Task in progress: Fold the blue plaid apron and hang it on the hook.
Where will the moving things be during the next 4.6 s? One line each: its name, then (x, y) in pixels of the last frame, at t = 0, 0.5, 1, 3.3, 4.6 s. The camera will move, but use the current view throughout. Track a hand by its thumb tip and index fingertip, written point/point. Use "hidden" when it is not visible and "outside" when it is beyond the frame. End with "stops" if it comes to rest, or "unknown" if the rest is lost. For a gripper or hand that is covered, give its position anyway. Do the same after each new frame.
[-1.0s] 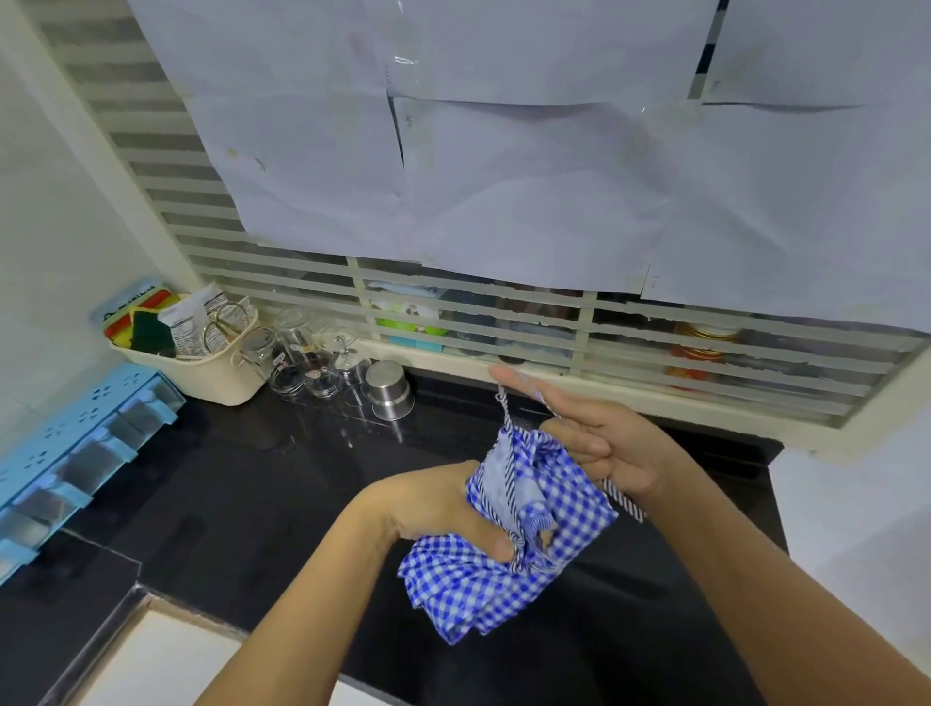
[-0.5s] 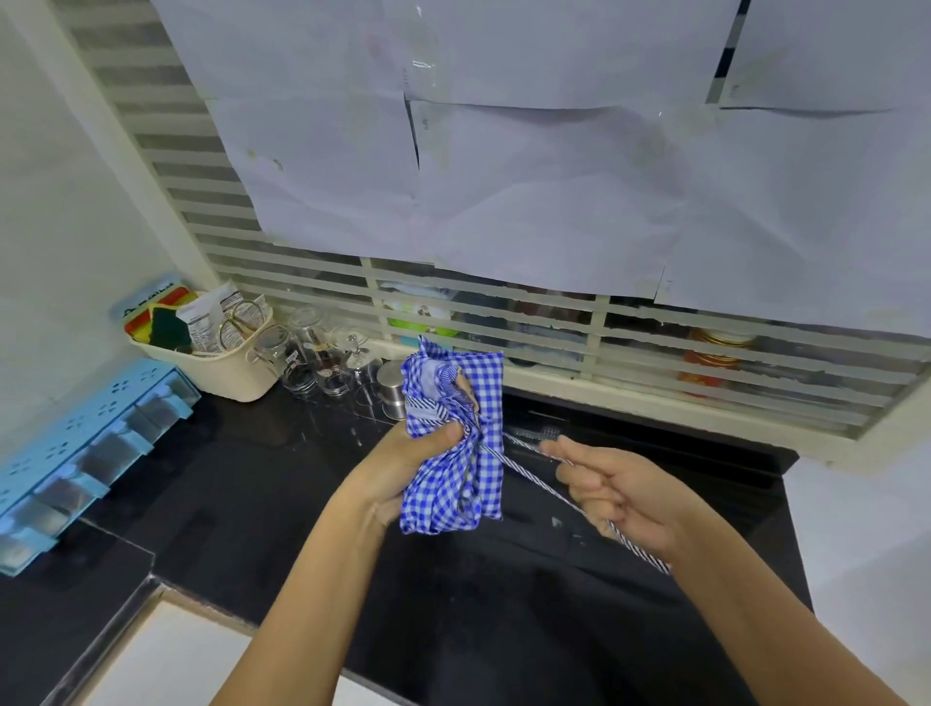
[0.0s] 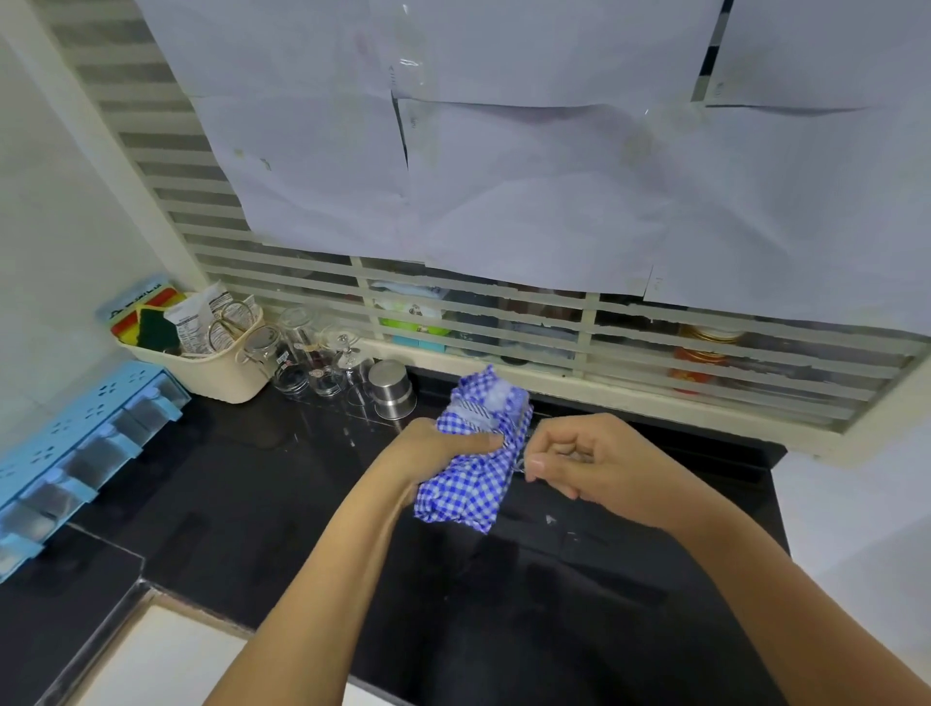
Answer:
blue plaid apron: (473, 451) (510, 512) (500, 461) (457, 505) (492, 555)
left hand: (507, 449)/(491, 449) (539, 515)/(550, 482) (499, 438)/(505, 456) (470, 459)/(479, 464) (538, 507)/(499, 514)
right hand: (522, 459)/(527, 482) (493, 444)/(492, 451) (548, 429)/(549, 416) (515, 418)/(485, 400) (527, 441)/(527, 467)

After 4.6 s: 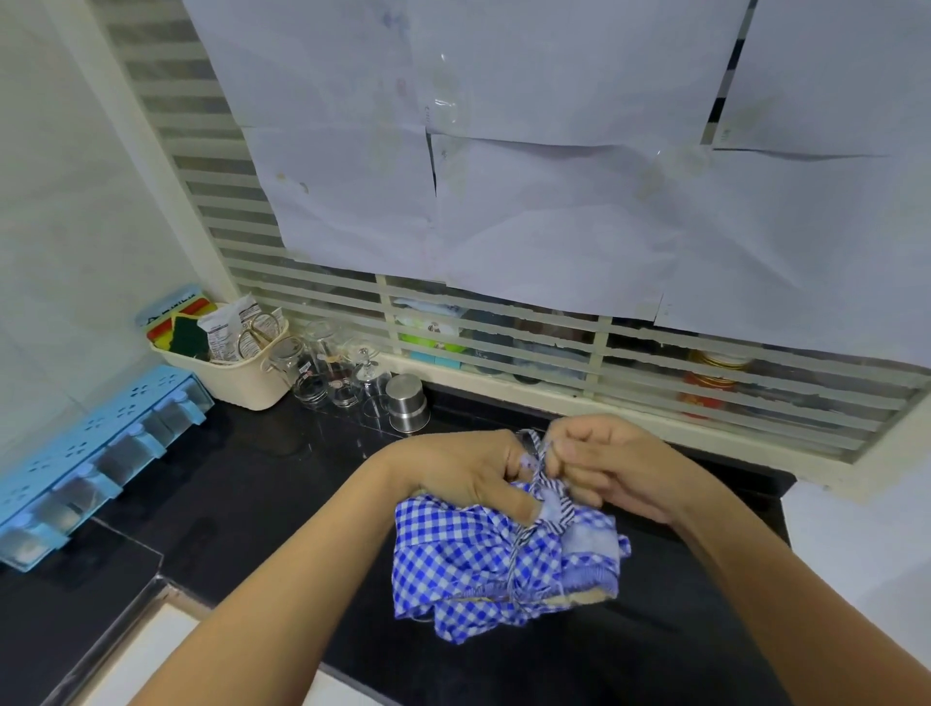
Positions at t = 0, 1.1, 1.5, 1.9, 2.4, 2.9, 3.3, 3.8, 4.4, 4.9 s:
blue plaid apron: (506, 553) (547, 427) (534, 330) (511, 281) (457, 344) (311, 274) outside outside outside outside
left hand: (550, 511)/(512, 518) (499, 395)/(552, 431) (541, 234)/(589, 272) unknown
right hand: (542, 445)/(541, 471) (603, 306)/(596, 321) (572, 263)/(560, 281) (591, 120)/(582, 141) (507, 288)/(555, 277) (325, 158)/(307, 172) outside outside outside outside

